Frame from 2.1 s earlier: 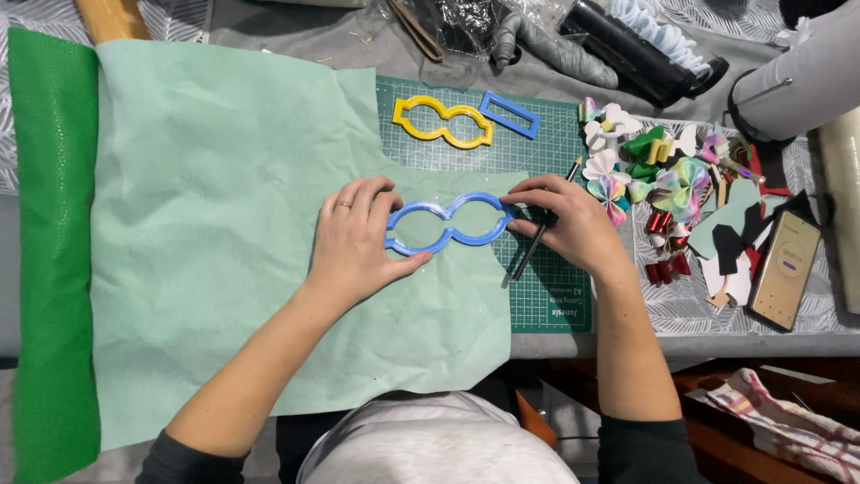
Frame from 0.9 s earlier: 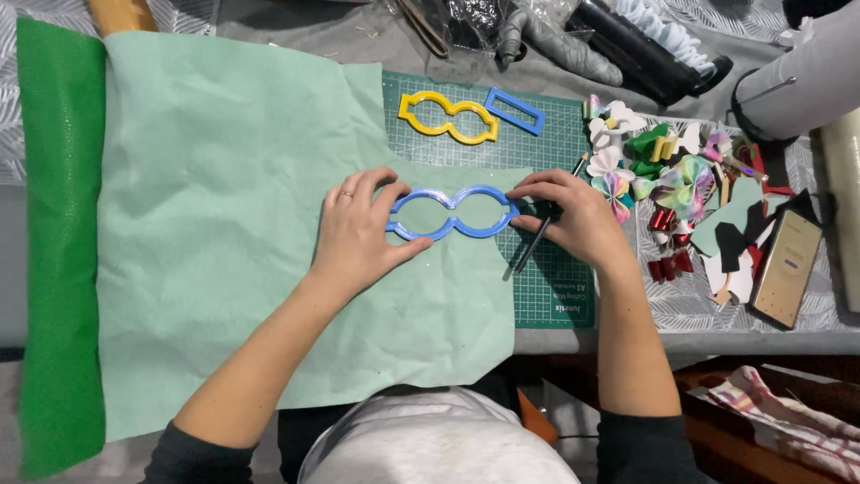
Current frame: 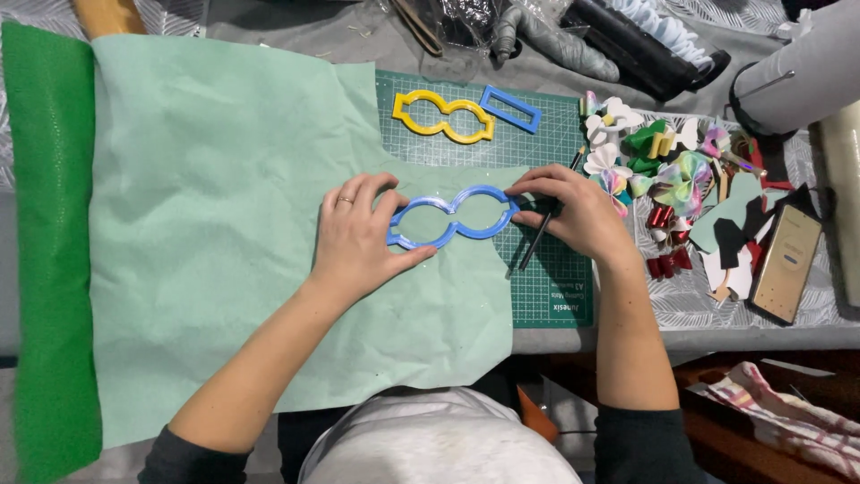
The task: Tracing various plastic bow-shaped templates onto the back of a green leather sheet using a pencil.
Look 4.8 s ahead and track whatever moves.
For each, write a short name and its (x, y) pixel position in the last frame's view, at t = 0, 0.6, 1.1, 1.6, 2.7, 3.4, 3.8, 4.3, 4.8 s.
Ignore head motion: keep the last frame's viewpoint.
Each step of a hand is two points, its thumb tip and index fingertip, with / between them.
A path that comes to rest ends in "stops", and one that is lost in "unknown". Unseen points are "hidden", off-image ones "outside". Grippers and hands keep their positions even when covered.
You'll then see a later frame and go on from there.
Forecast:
right hand: (514, 221)/(511, 193) (515, 221)/(511, 194) (514, 223)/(511, 194) (516, 224)/(512, 195) (516, 227)/(514, 198) (514, 225)/(511, 195) (514, 223)/(510, 194) (515, 223)/(511, 194) (524, 197)/(518, 181)

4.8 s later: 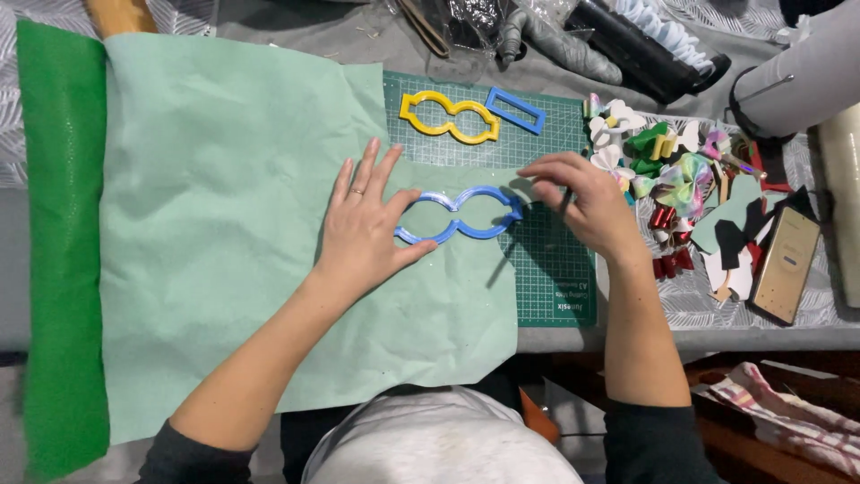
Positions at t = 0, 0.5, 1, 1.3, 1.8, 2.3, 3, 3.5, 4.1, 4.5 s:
black pencil: (566, 202) (496, 184) (474, 208) (461, 209) (475, 202) (494, 154) (504, 148) (510, 146) (480, 186) (473, 192)
right hand: (529, 197)/(523, 181) (449, 201)/(465, 190) (421, 210)/(440, 205) (412, 212)/(433, 205) (426, 212)/(445, 206) (455, 196)/(472, 186) (463, 187)/(479, 177) (469, 184)/(485, 173) (422, 208)/(441, 196) (418, 211)/(438, 201)

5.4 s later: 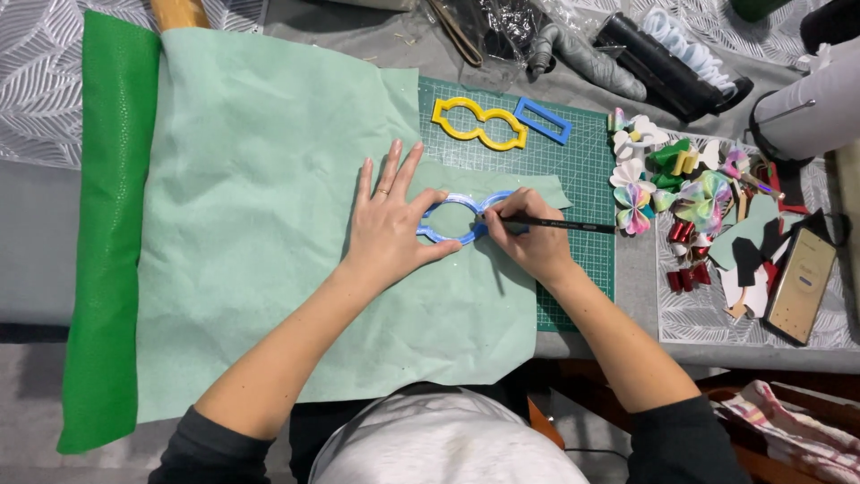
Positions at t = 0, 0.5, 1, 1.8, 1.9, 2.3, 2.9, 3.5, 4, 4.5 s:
black pencil: (548, 223) (564, 204) (591, 205) (603, 210) (602, 209) (564, 234) (540, 240) (597, 213) (576, 195) (564, 200)
left hand: (456, 249)/(441, 204) (455, 249)/(441, 205) (456, 250)/(442, 206) (455, 250)/(441, 205) (456, 250)/(442, 205) (454, 250)/(441, 207) (502, 249)/(504, 195) stops
right hand: (486, 215)/(509, 212) (501, 205)/(524, 203) (529, 199)/(551, 197) (544, 210)/(567, 207) (544, 211)/(566, 208) (535, 212)/(536, 191) (511, 238)/(515, 196) (540, 211)/(546, 200) (517, 197)/(537, 195) (509, 206)/(526, 204)

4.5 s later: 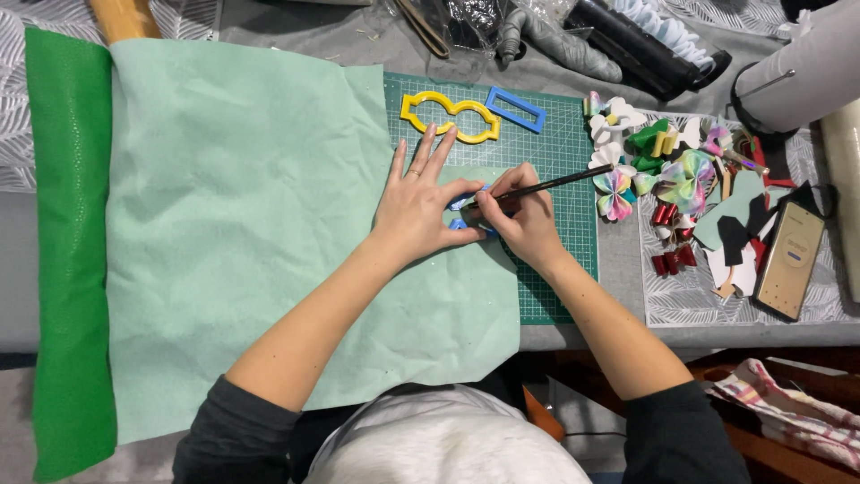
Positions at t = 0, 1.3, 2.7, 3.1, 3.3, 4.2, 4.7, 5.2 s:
blue bow-shaped plastic template: (457, 215) (456, 212) (452, 263) (462, 268) (461, 276) (444, 250) stops
black pencil: (539, 187) (542, 128) (562, 272) (546, 266) (554, 272) (545, 257) stops
left hand: (479, 239)/(477, 189) (481, 237)/(478, 189) (426, 319)/(415, 274) (429, 319)/(421, 259) (417, 321)/(422, 263) (423, 279)/(398, 225) stops
right hand: (483, 196)/(501, 193) (505, 190)/(520, 177) (530, 272)/(529, 234) (510, 271)/(508, 233) (511, 286)/(518, 237) (504, 263)/(503, 233) (505, 267)/(505, 237) (507, 268)/(509, 239)

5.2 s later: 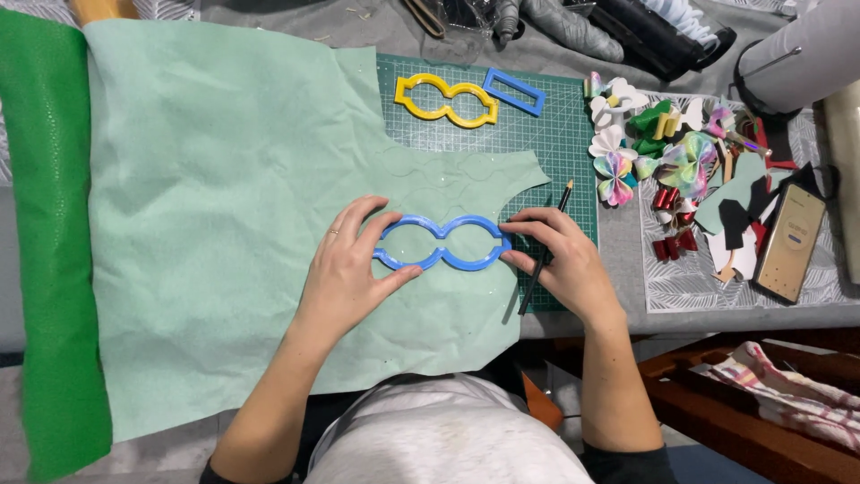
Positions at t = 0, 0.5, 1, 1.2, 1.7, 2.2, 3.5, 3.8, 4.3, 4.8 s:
black pencil: (546, 249) (543, 245) (542, 244) (542, 246) (543, 244) (543, 244) (541, 243) (555, 240) (463, 225) (460, 237)
right hand: (503, 257)/(505, 227) (502, 250)/(507, 219) (501, 249)/(506, 219) (500, 252)/(505, 222) (501, 251)/(505, 223) (501, 251)/(504, 221) (499, 251)/(501, 222) (511, 238)/(507, 216) (416, 240)/(432, 229) (406, 239)/(428, 232)

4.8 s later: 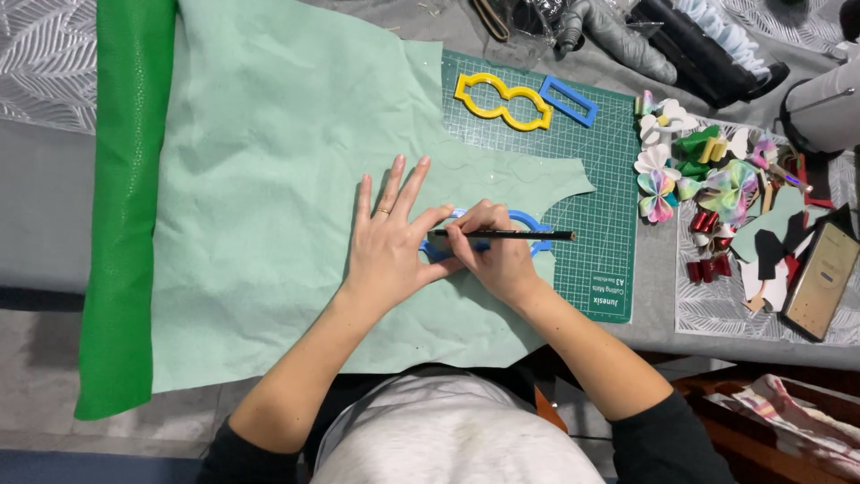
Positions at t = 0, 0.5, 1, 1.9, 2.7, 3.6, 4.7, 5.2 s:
black pencil: (504, 234) (498, 232) (512, 221) (537, 173) (522, 214) (554, 260) (604, 237) (618, 250)
right hand: (449, 230)/(473, 226) (445, 234)/(465, 229) (461, 233)/(479, 226) (495, 210)/(511, 200) (469, 221)/(487, 216) (497, 236)/(519, 235) (548, 218)/(570, 220) (564, 230)/(587, 233)

